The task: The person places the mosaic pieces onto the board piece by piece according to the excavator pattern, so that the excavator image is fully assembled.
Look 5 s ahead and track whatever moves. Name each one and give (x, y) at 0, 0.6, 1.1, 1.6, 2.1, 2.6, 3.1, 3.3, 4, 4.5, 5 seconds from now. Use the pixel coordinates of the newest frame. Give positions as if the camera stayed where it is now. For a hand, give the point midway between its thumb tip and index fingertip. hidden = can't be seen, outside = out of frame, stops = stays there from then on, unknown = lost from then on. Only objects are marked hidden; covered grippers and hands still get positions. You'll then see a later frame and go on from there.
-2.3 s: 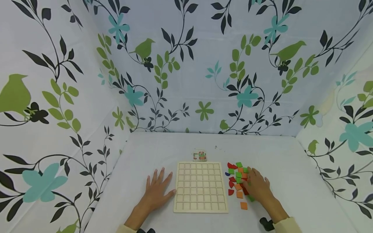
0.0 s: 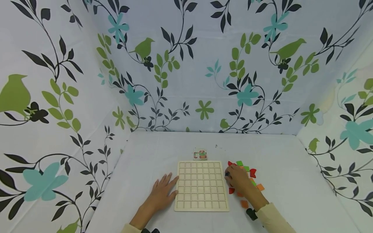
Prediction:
blue semicircle tile: (227, 174) (221, 171) (220, 172) stops
right hand: (222, 175) (216, 172) (214, 174) (213, 176) (214, 176) (214, 176) (217, 178) (217, 176) (216, 175) (215, 177) (213, 176)

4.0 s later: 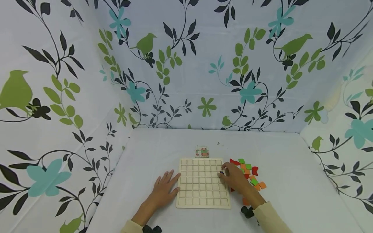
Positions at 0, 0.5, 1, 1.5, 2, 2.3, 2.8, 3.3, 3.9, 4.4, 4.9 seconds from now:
green square tile: (242, 161) (242, 161) (242, 161) (242, 161) (242, 160) (242, 161) (242, 159) (239, 158) (240, 159) (224, 175) (222, 180)
right hand: (217, 172) (217, 174) (215, 174) (217, 171) (239, 160) (240, 159) (240, 158) (235, 158) (235, 159) (220, 176) (219, 182)

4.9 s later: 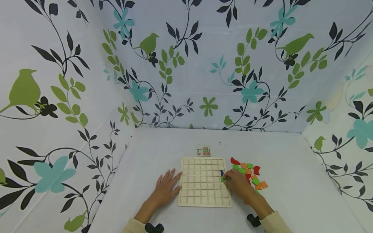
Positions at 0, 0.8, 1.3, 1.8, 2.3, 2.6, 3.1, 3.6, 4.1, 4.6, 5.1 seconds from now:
red quarter-circle tile: (233, 160) (233, 160) (232, 158) (232, 156) (232, 156) (228, 158) (229, 168) (224, 184) stops
right hand: (220, 181) (221, 175) (228, 158) (232, 156) (227, 156) (224, 158) (223, 169) (219, 187) (219, 188) (230, 167) (232, 163)

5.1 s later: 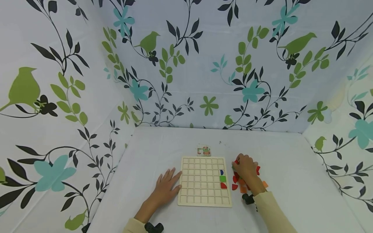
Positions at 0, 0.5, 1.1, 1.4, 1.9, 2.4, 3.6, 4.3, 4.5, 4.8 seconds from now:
red quarter-circle tile: (237, 161) (232, 159) (231, 160) (228, 172) (225, 192) stops
right hand: (232, 162) (227, 160) (226, 161) (223, 172) (220, 193) (221, 194) (250, 166) (257, 170) (257, 169) (255, 166)

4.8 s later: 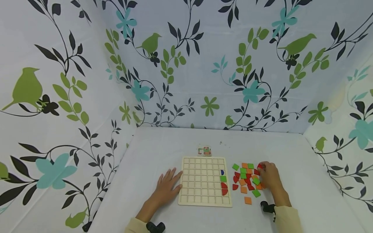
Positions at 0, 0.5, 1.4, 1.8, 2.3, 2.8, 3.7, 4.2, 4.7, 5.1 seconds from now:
red quarter-circle tile: (261, 166) (232, 161) (216, 166) stops
green square tile: (236, 167) (236, 167) (236, 167) (236, 167) (236, 166) (237, 164) (231, 163) (221, 167) (216, 172) (216, 172)
right hand: (255, 166) (227, 162) (211, 168) (211, 168) (232, 163) (235, 164) (228, 163) (217, 166) (211, 173) (212, 173)

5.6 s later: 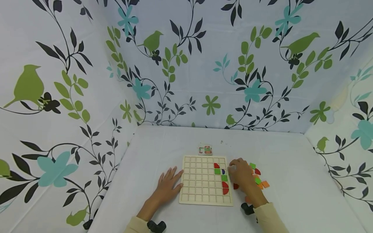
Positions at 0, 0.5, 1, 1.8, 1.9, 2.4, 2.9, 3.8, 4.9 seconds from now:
orange square tile: (245, 165) (245, 165) (237, 163) (233, 165) (232, 167) (220, 175) (218, 178) stops
right hand: (226, 167) (243, 166) (233, 163) (228, 165) (227, 166) (216, 174) (214, 179) (234, 166) (241, 164)

